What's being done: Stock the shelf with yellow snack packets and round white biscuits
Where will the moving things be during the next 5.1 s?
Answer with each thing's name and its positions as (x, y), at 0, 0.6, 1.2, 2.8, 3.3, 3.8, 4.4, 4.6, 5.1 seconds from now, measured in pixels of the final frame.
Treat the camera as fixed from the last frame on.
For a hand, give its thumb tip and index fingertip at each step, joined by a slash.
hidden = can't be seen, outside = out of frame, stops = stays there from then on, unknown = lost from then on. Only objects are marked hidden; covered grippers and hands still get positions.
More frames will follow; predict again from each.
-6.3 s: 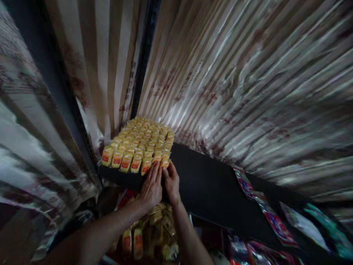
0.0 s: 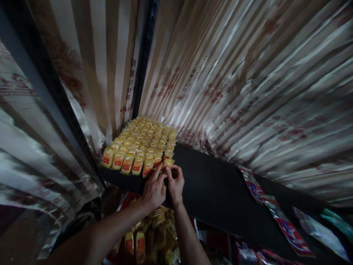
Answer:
left hand: (160, 184)/(168, 177) (160, 183)/(168, 175) (161, 183)/(168, 169) (162, 184)/(166, 167) (162, 184)/(166, 167) (163, 185)/(167, 168) (156, 198)/(164, 186) (149, 196)/(154, 179) (145, 191)/(149, 173)

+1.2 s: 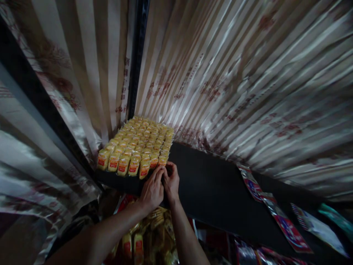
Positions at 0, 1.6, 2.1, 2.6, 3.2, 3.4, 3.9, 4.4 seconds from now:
left hand: (158, 185)/(165, 170) (159, 185)/(163, 168) (159, 185)/(164, 168) (161, 186)/(164, 169) (153, 200)/(161, 187) (146, 198)/(151, 181) (141, 193)/(146, 174) (143, 233)/(150, 223)

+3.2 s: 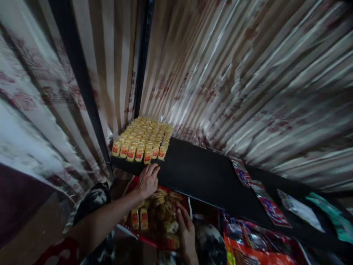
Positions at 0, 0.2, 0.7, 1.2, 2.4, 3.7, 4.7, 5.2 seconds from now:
yellow snack packet with red label: hidden hidden hidden hidden (161, 200) (160, 169) (154, 155) (153, 155)
left hand: (155, 177)/(160, 168) (149, 175)/(153, 163) (146, 172)/(149, 158) (148, 200)/(152, 195) (154, 204)/(159, 204) (151, 181)/(154, 174) (148, 170)/(155, 161) (149, 175)/(155, 165)
right hand: (178, 209)/(176, 202) (178, 219)/(175, 212) (182, 230)/(178, 222) (166, 220)/(166, 214) (165, 201)/(167, 199) (160, 174)/(162, 167) (155, 160)/(157, 159) (161, 162)/(162, 160)

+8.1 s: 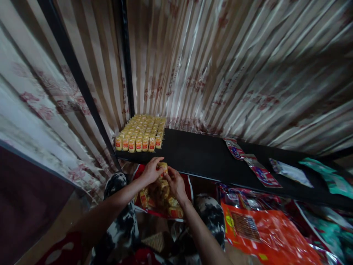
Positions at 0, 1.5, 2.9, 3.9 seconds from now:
yellow snack packet with red label: (163, 168) (158, 145) stops
left hand: (162, 168)/(164, 159) (155, 158)/(159, 149) stops
right hand: (166, 173)/(165, 167) (160, 149)/(161, 148) (163, 140)/(161, 138) (167, 134)/(163, 133)

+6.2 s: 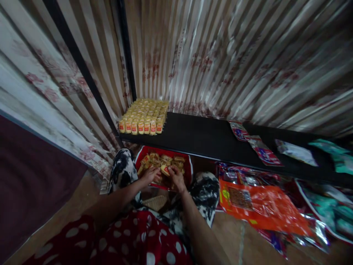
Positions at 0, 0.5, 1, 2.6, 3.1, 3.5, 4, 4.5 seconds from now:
yellow snack packet with red label: (165, 170) (168, 163) (181, 143) (172, 109) stops
left hand: (160, 169)/(161, 172) (165, 164)/(163, 165) (178, 147)/(177, 147) unknown

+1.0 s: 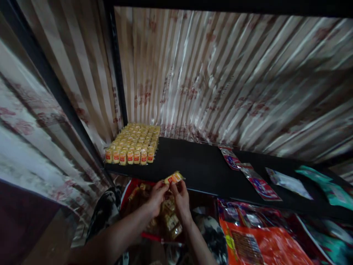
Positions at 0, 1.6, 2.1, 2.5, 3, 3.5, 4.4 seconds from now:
yellow snack packet with red label: (173, 178) (163, 134) stops

